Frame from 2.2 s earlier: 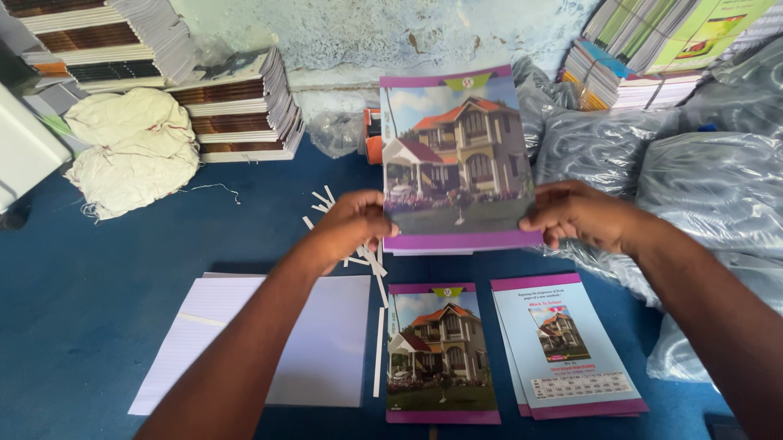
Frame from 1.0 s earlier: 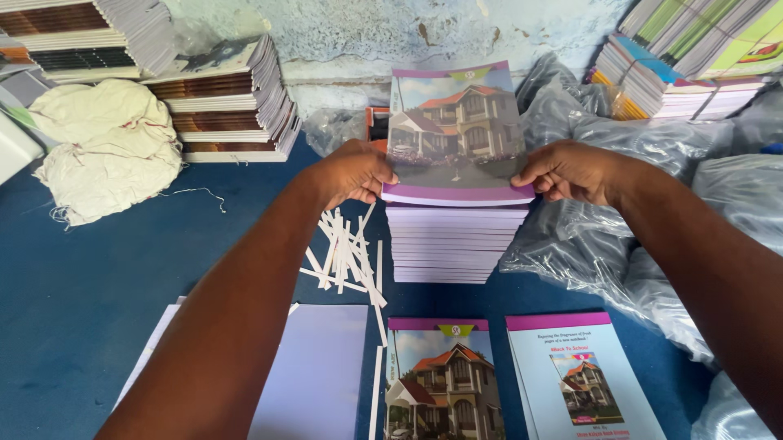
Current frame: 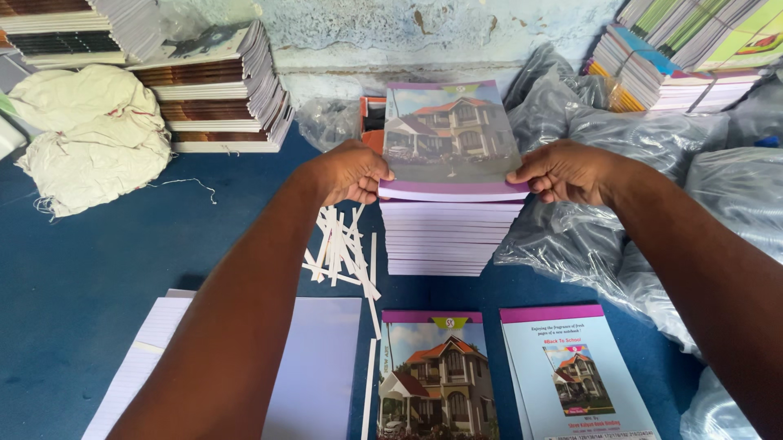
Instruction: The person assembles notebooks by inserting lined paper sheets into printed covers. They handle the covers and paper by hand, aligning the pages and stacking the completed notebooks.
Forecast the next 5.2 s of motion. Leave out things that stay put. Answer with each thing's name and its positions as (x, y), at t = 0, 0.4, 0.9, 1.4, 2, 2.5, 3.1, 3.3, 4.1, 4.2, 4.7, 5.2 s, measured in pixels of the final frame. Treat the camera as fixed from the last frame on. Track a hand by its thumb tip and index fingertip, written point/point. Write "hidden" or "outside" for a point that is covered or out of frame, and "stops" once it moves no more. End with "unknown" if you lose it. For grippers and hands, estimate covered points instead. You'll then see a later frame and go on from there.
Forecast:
left hand: (393, 176)/(389, 177) (393, 177)/(390, 178) (393, 176)/(391, 177) (395, 176)/(390, 178) (400, 175)/(396, 146) (399, 170)/(407, 155) (359, 204)/(341, 189) (359, 233)/(342, 216) (410, 392)/(394, 349) (411, 409)/(397, 363) outside/(401, 407) outside/(406, 427)
right hand: (510, 179)/(517, 178) (512, 180)/(509, 179) (511, 185)/(520, 173) (510, 186)/(516, 173) (508, 184)/(505, 166) (525, 165)/(510, 167) (551, 202)/(567, 169) (555, 227)/(575, 190) (510, 394)/(528, 356) (507, 407)/(520, 368) outside/(489, 417) outside/(488, 423)

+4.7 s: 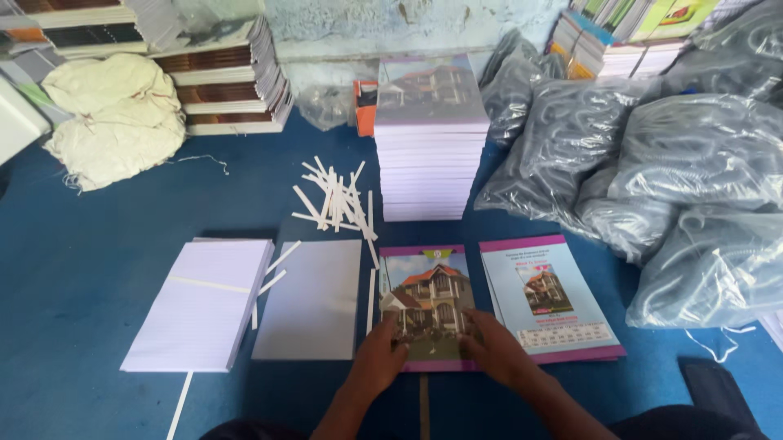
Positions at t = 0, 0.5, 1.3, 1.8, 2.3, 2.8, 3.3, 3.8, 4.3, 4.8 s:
thin white paper strip: (210, 285) (210, 285) (210, 285) (203, 288) (274, 256) (357, 268) (371, 274) (369, 280) stops
left hand: (404, 343)/(394, 308) (406, 353)/(399, 322) (282, 322)/(261, 290) (273, 327)/(255, 294) (302, 317)/(287, 278) (350, 331)/(358, 291) (356, 344)/(369, 310) (358, 336)/(363, 327) (276, 307)/(274, 299) (197, 334)/(188, 333)
right hand: (459, 334)/(464, 308) (460, 345)/(463, 316) (458, 355)/(462, 327) (458, 357)/(460, 326) (457, 357)/(459, 326) (458, 357)/(460, 325) (458, 358)/(461, 326) (458, 357)/(459, 325) (454, 351)/(457, 323) (457, 342)/(454, 316)

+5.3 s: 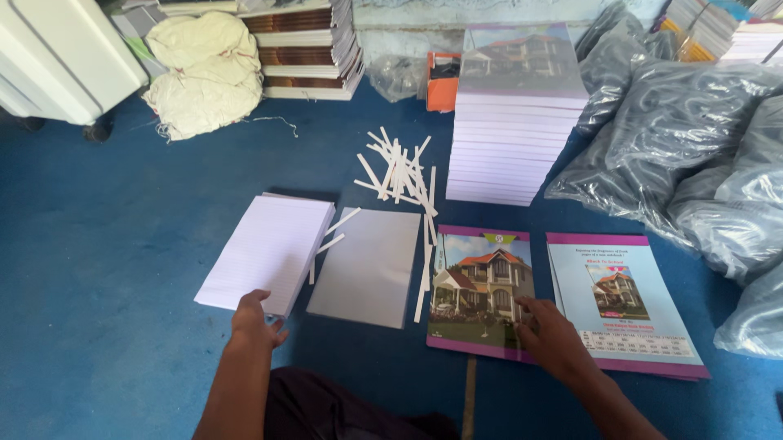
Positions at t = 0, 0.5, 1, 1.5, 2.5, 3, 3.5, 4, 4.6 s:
bundle of lined paper sheets: (266, 252) (269, 251) (266, 247) (265, 246) (255, 250) (246, 240) (315, 227) (404, 251) (461, 275)
left hand: (266, 291)/(257, 307) (255, 294)/(255, 305) (241, 282)/(250, 291) (253, 281)/(256, 284) (258, 285)/(247, 278) (249, 278)/(244, 267) (311, 272)/(294, 265) (396, 296)/(382, 287) (448, 321)/(430, 310)
right hand: (519, 325)/(518, 299) (519, 326)/(519, 298) (517, 325)/(518, 298) (513, 318)/(517, 294) (406, 296)/(410, 273) (381, 298)/(388, 276) (387, 277)/(399, 264) (434, 266)/(431, 276) (485, 299)/(493, 291)

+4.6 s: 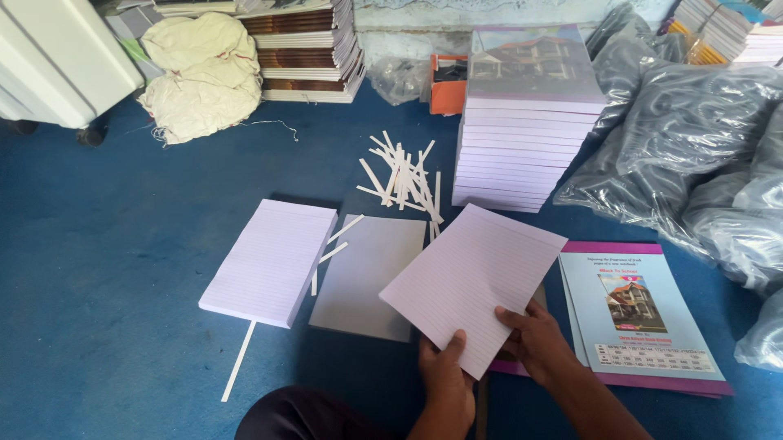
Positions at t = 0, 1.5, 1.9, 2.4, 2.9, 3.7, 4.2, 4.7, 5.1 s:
bundle of lined paper sheets: (475, 285) (490, 309) (487, 315) (487, 316) (490, 312) (461, 274) (455, 269) (453, 266) (466, 269)
purple-edged front cover with house photo: (514, 361) (514, 361) (514, 361) (514, 361) (514, 361) (514, 361) (525, 293) (533, 287) (556, 271)
left hand: (461, 333)/(441, 321) (457, 320)/(441, 315) (454, 322)/(442, 325) (456, 326)/(442, 323) (456, 328)/(445, 309) (429, 302)/(419, 288) (423, 296)/(414, 284) (423, 295)/(411, 283) (434, 300)/(423, 288)
right hand: (500, 309)/(506, 300) (527, 318)/(528, 313) (524, 322)/(525, 315) (515, 327)/(531, 316) (514, 326)/(527, 317) (526, 326)/(554, 329) (532, 331)/(553, 320) (544, 317)/(546, 325) (584, 299)/(583, 293)

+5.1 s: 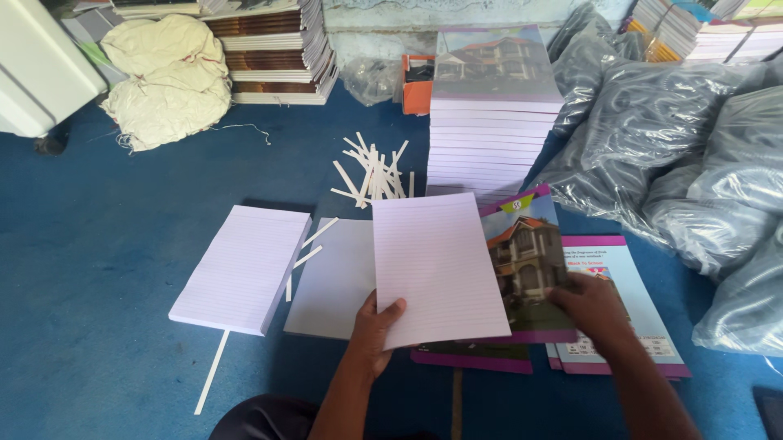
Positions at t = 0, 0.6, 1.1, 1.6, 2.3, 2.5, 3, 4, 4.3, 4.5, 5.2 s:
bundle of lined paper sheets: (437, 268) (457, 290) (455, 341) (457, 362) (457, 370) stops
purple-edged front cover with house photo: (522, 266) (605, 241) (504, 261) (471, 291) (465, 303) stops
left hand: (405, 300)/(397, 288) (428, 314)/(418, 303) (428, 322)/(420, 311) (419, 318)/(421, 311) (401, 308)/(418, 315) (401, 308)/(419, 314) (401, 308)/(417, 316) (399, 307)/(412, 315) (401, 308)/(412, 315) (404, 304)/(412, 312) (429, 323)/(423, 309)
right hand: (550, 291)/(550, 286) (651, 270)/(664, 254) (544, 284)/(541, 274) (509, 308)/(515, 296) (499, 322)/(516, 299) (495, 322)/(515, 295) (493, 324)/(512, 303) (490, 327)/(512, 310) (490, 325)/(513, 310) (489, 327)/(513, 311) (494, 327)/(513, 319)

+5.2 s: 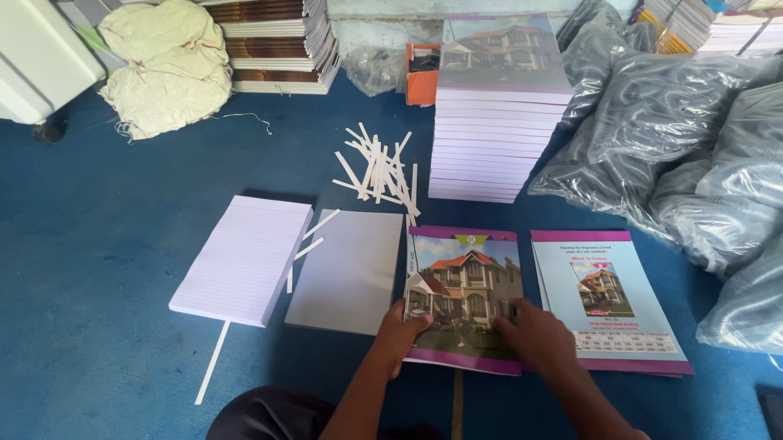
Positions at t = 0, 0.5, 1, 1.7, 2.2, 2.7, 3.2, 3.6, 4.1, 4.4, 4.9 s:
bundle of lined paper sheets: (456, 367) (456, 367) (456, 368) (459, 367) (463, 363) (443, 331) (454, 332) (468, 348) (479, 364) stops
purple-edged front cover with house photo: (464, 297) (464, 297) (463, 297) (465, 297) (468, 294) (434, 262) (446, 263) (464, 275) (476, 289) (479, 290) (477, 296)
light blue printed back cover with white reverse: (603, 295) (603, 295) (599, 297) (590, 267) (602, 254) (578, 262) (525, 286) (523, 294) (527, 292) (523, 277) (483, 369)
left hand: (430, 316)/(424, 302) (430, 317)/(424, 303) (430, 317)/(425, 303) (431, 317)/(425, 301) (432, 314)/(429, 296) (404, 289)/(398, 273) (414, 292)/(408, 276) (431, 304)/(423, 287) (447, 317)/(437, 295) (450, 316)/(442, 299) (449, 316)/(443, 300)
right hand: (495, 321)/(515, 312) (532, 314)/(568, 305) (538, 320)/(572, 301) (598, 292)/(602, 296) (652, 256)/(657, 236) (632, 268)/(645, 247) (552, 289)/(551, 276) (541, 298)/(536, 287) (536, 289)/(521, 301) (523, 295)/(519, 300) (508, 311)/(520, 298)

